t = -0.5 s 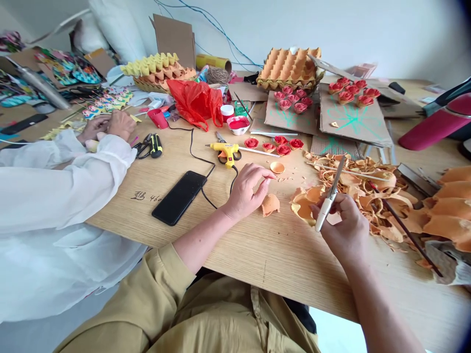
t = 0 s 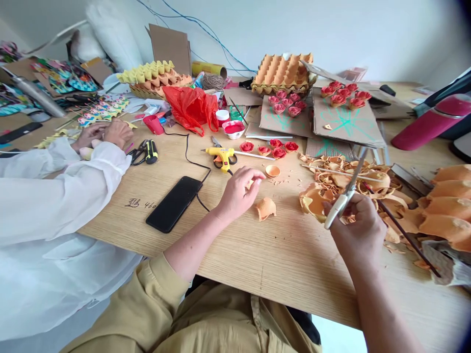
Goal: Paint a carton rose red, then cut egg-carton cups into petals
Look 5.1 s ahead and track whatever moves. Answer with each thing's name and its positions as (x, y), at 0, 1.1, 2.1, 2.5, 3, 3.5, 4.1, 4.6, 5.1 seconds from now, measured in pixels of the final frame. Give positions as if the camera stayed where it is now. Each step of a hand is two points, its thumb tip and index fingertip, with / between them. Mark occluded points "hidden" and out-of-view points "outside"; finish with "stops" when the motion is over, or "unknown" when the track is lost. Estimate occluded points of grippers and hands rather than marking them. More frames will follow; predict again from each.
white-handled scissors: (348, 191) (334, 199) (306, 207) (303, 209) (302, 210) (303, 212) (301, 211) stops
orange egg-carton cup, rounded petal: (311, 203) (311, 203) (277, 187) (283, 197) (287, 201) (288, 201) (288, 204) (282, 201) (272, 197)
orange egg-carton cup, jagged rim: (325, 195) (325, 195) (309, 194) (309, 196) stops
left hand: (259, 180)/(264, 181) (284, 213)/(288, 188) (276, 195)/(272, 173) (283, 208)/(279, 187) (286, 214)/(282, 192) (285, 213)/(280, 190) (286, 212)/(283, 192) (279, 200)/(280, 189) (268, 183)/(274, 185)
right hand: (328, 207)/(337, 205) (320, 211)/(327, 210) (304, 219)/(310, 215) (297, 220)/(305, 215) (300, 222)/(307, 223) (299, 223)/(312, 229) (299, 222)/(306, 227) stops

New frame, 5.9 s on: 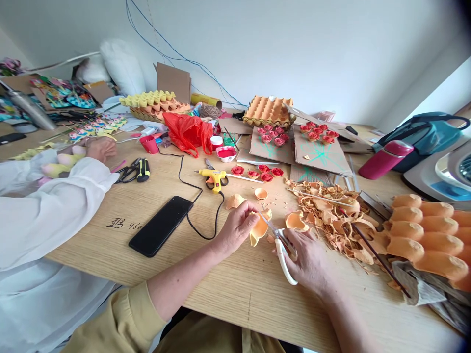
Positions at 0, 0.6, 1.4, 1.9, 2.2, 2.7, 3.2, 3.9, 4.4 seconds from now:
white-handled scissors: (277, 236) (285, 232) (284, 234) (284, 235) (285, 235) (282, 234) (284, 231) stops
orange egg-carton cup, rounded petal: (258, 227) (266, 220) (267, 227) (266, 224) (264, 222) (267, 228) (269, 220) (270, 223) (268, 219)
left hand: (263, 213)/(258, 219) (267, 216)/(266, 212) (266, 224)/(266, 219) (266, 219)/(266, 216) (262, 213)/(264, 212) (266, 220)/(267, 220) (277, 239)/(270, 208) (273, 237)/(272, 218) (271, 231)/(268, 210)
right hand: (276, 246)/(283, 251) (283, 243)/(291, 249) (282, 246)/(290, 250) (282, 246)/(294, 255) (282, 244)/(294, 254) (278, 244)/(288, 250) stops

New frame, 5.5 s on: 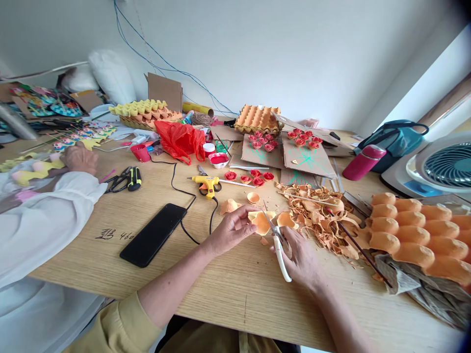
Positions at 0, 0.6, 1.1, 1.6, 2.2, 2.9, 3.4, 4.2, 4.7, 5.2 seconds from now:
left hand: (260, 227)/(263, 215) (255, 222)/(262, 220) (251, 216)/(254, 212) (256, 222)/(254, 222) (262, 231)/(257, 211) (263, 236)/(264, 217) (260, 230)/(262, 210) (258, 227)/(260, 215) (258, 225)/(262, 215) (252, 217)/(256, 214)

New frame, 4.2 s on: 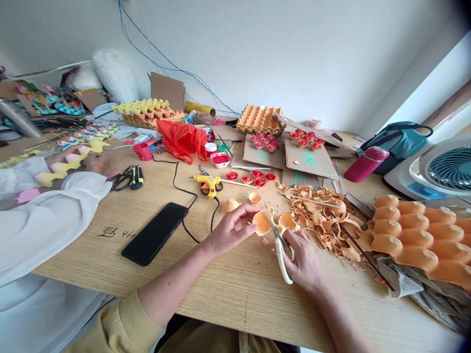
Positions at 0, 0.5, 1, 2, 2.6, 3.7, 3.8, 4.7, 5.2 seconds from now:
white-handled scissors: (277, 235) (277, 236) (276, 235) (275, 238) (275, 239) (289, 227) (289, 228) (317, 221) (312, 223)
orange egg-carton cup, rounded petal: (262, 223) (262, 224) (258, 221) (257, 223) (259, 229) (242, 198) (243, 197) (256, 197) (262, 198)
left hand: (260, 227)/(262, 215) (260, 225)/(264, 215) (254, 217)/(257, 214) (251, 213)/(256, 217) (258, 219)/(260, 223) (236, 197)/(240, 189) (237, 197)/(239, 190) (269, 225)/(266, 215) (261, 206)/(258, 197)
right hand: (277, 245)/(285, 254) (276, 245)/(286, 256) (275, 245)/(283, 255) (273, 247)/(285, 258) (272, 248)/(277, 252) (281, 234)/(285, 247) (281, 235)/(285, 248) (308, 228)/(301, 234) (303, 229)/(297, 235)

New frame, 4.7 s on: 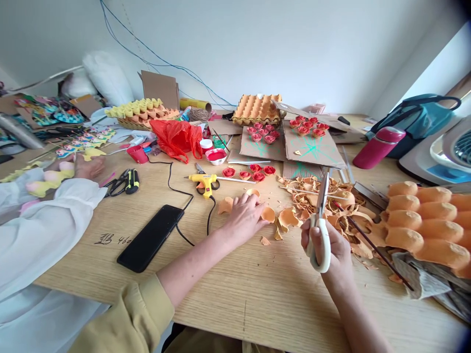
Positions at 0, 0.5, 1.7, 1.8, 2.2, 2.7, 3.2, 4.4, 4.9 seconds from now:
white-handled scissors: (320, 218) (314, 220) (320, 220) (318, 221) (290, 227) (299, 258) (278, 233) (290, 226) (289, 225)
orange egg-carton cup, jagged rim: (287, 218) (287, 218) (291, 214) (285, 205) (244, 191) (235, 193) (242, 202) (258, 200) (261, 201)
left hand: (269, 223)/(266, 212) (260, 203)/(256, 193) (285, 207)/(288, 211) (278, 199)/(282, 201) (243, 190)/(238, 189) (238, 195)/(235, 189) (246, 201)/(250, 196) (269, 214)/(259, 193) (257, 202)/(269, 197)
right hand: (310, 226)/(302, 232) (305, 228)/(299, 233) (308, 227)/(304, 235) (308, 228)/(304, 238) (284, 237)/(294, 246) (306, 269)/(319, 277) (275, 233)/(286, 242) (286, 235)/(289, 244) (284, 232)/(290, 245)

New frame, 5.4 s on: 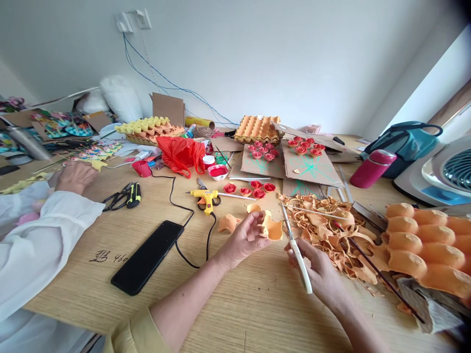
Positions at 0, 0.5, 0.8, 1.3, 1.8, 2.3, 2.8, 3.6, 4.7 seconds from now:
white-handled scissors: (292, 240) (290, 245) (290, 242) (291, 242) (291, 242) (282, 247) (279, 250) (282, 245) (283, 245)
orange egg-carton cup, jagged rim: (272, 227) (268, 227) (271, 225) (267, 226) (270, 234) (258, 222) (257, 225) (266, 224) (264, 223)
left hand: (273, 242)/(269, 216) (271, 237)/(274, 214) (268, 231)/(274, 214) (273, 241)/(264, 205) (272, 244)/(272, 224) (269, 236)/(250, 206) (272, 236)/(251, 216) (265, 235)/(262, 219) (267, 235)/(258, 217)
right hand: (288, 250)/(290, 262) (283, 251)/(287, 263) (285, 249)/(287, 261) (285, 249)/(286, 258) (284, 253)/(286, 261) (279, 258)/(282, 262) (274, 261)/(282, 268) (278, 258)/(285, 263) (280, 259)/(292, 268)

